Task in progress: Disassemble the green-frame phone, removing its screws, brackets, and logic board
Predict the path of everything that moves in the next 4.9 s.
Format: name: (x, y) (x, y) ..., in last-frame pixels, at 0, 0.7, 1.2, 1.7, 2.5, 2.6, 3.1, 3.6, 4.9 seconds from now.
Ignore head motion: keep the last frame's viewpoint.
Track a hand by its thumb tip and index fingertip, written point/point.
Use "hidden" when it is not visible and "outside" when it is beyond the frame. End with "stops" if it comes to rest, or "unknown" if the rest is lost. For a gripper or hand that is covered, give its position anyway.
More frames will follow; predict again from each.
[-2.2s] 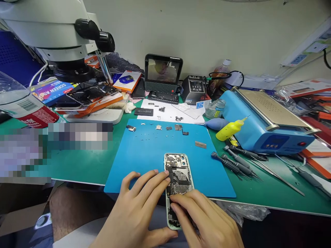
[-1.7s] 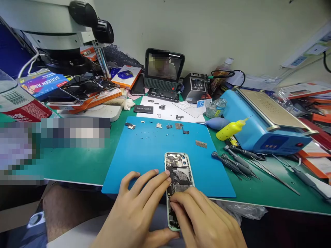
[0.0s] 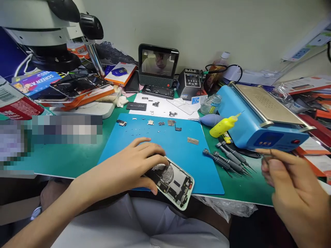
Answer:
opened green-frame phone: (167, 179) (158, 173) (157, 171) (156, 171) (155, 171) (155, 171) (155, 171) (154, 170) (151, 175)
metal tweezers: (274, 158) (191, 179) (171, 183) (169, 182) (170, 183) (169, 183) (167, 182) (167, 182) (165, 195)
left hand: (157, 188)/(166, 163) (174, 196)/(168, 169) (160, 197)/(153, 174) (156, 191)/(153, 174) (156, 191)/(152, 173) (155, 191)/(152, 173) (156, 190)/(152, 173) (156, 191)/(151, 173) (161, 206)/(146, 171)
right hand: (267, 160)/(254, 149) (180, 174)/(177, 177) (170, 180)/(168, 190) (168, 179)/(166, 189) (168, 180)/(166, 188) (168, 180)/(166, 187) (168, 180)/(166, 188) (166, 180)/(165, 187) (162, 186)/(151, 187)

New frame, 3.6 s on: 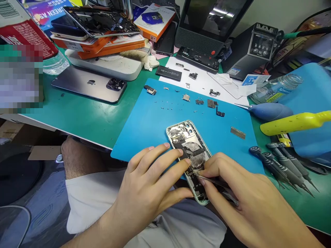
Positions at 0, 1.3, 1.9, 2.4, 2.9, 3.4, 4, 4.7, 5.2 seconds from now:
opened green-frame phone: (191, 160) (190, 165) (189, 162) (187, 162) (183, 162) stops
metal tweezers: (217, 183) (216, 199) (199, 206) (214, 200) (200, 180) (198, 178) (196, 179) (196, 180) (195, 181)
left hand: (193, 185)/(187, 162) (202, 207)/(184, 159) (197, 199)/(183, 160) (197, 199)/(184, 159) (185, 218)/(174, 152) (188, 202)/(174, 152) (188, 206)/(174, 154) (188, 203)/(173, 154) (187, 201)/(174, 154)
right hand: (207, 176)/(206, 184) (202, 181)/(188, 179) (198, 194)/(184, 176) (195, 182)/(189, 169) (188, 176)/(185, 181) (186, 175)/(185, 179) (187, 176)/(187, 183) (187, 174)/(187, 181) (188, 174)/(188, 185)

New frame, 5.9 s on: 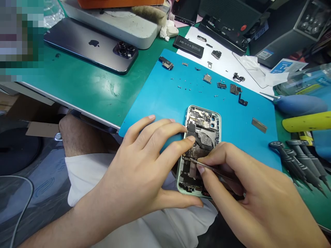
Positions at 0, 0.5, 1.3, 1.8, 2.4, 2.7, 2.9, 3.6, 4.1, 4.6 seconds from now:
opened green-frame phone: (200, 150) (200, 149) (200, 150) (200, 149) (201, 154) (215, 168) (207, 171) (196, 158) (194, 156) hidden
metal tweezers: (216, 172) (215, 171) (216, 171) (225, 170) (263, 171) (284, 182) (292, 190) (272, 154) (230, 119) (201, 121)
left hand: (203, 191)/(191, 141) (203, 195)/(190, 140) (200, 186)/(190, 140) (201, 193)/(191, 140) (203, 184)/(194, 147) (184, 174)/(212, 159) (168, 170)/(206, 160) (145, 140)/(195, 137) (192, 175)/(194, 136) unknown
right hand: (205, 165)/(205, 174) (204, 164)/(205, 170) (206, 165)/(205, 172) (207, 161)/(206, 166) (235, 168)/(226, 135) (264, 172)/(259, 142) (269, 180)/(262, 159) (238, 140)/(226, 143) (207, 120)/(201, 122) (195, 111)/(197, 125)

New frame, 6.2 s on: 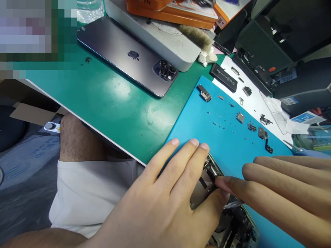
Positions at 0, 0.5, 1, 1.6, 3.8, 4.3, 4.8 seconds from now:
opened green-frame phone: (220, 210) (222, 212) (224, 220) (231, 210) hidden (260, 244) (250, 236)
metal tweezers: hidden hidden outside (295, 245) (330, 237) (323, 234) (320, 233)
left hand: (228, 219)/(219, 178) (239, 246)/(224, 182) (200, 218)/(251, 179) (211, 215)/(243, 194) unknown

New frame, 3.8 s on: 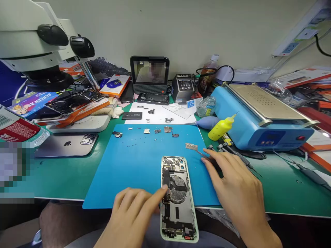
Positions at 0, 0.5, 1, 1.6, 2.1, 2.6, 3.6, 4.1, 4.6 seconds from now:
opened green-frame phone: hidden (178, 196) (178, 197) (178, 196) (171, 197) (156, 201) stops
metal tweezers: (212, 161) (211, 162) (211, 163) (213, 163) (220, 166) (191, 186) (185, 185) (184, 185) (193, 182)
right hand: (206, 158)/(204, 151) (206, 159)/(203, 153) (205, 159)/(202, 153) (207, 159)/(203, 153) (215, 162)/(210, 157) (179, 180)/(178, 185) (177, 182)/(177, 187) (176, 182)/(175, 186) (184, 180)/(182, 182)

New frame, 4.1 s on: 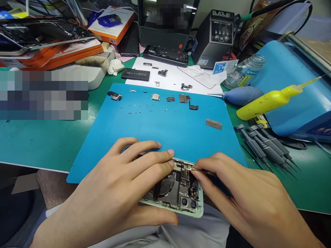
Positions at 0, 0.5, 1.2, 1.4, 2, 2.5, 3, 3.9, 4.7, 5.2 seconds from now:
opened green-frame phone: (167, 186) (165, 185) (172, 187) (172, 187) (178, 176) (175, 177) (161, 177) (178, 185) stops
metal tweezers: (207, 172) (222, 171) (237, 169) (238, 170) (238, 166) (241, 166) (242, 156) (281, 186) stops
left hand: (179, 216)/(175, 169) (186, 227)/(176, 170) (179, 162)/(171, 169) (180, 159)/(172, 167) (178, 146)/(186, 145) (180, 150)/(184, 146) (142, 185)/(153, 157) (196, 231)/(181, 181) (192, 231)/(181, 183) (161, 220)/(155, 189)
right hand: (199, 168)/(194, 171) (209, 166)/(205, 167) (221, 158)/(215, 158) (221, 159)/(215, 158) (224, 156)/(216, 156) (226, 158)/(218, 158) (234, 145)/(224, 133) (194, 139)/(185, 146) (192, 137)/(187, 151) (241, 175)/(231, 168)

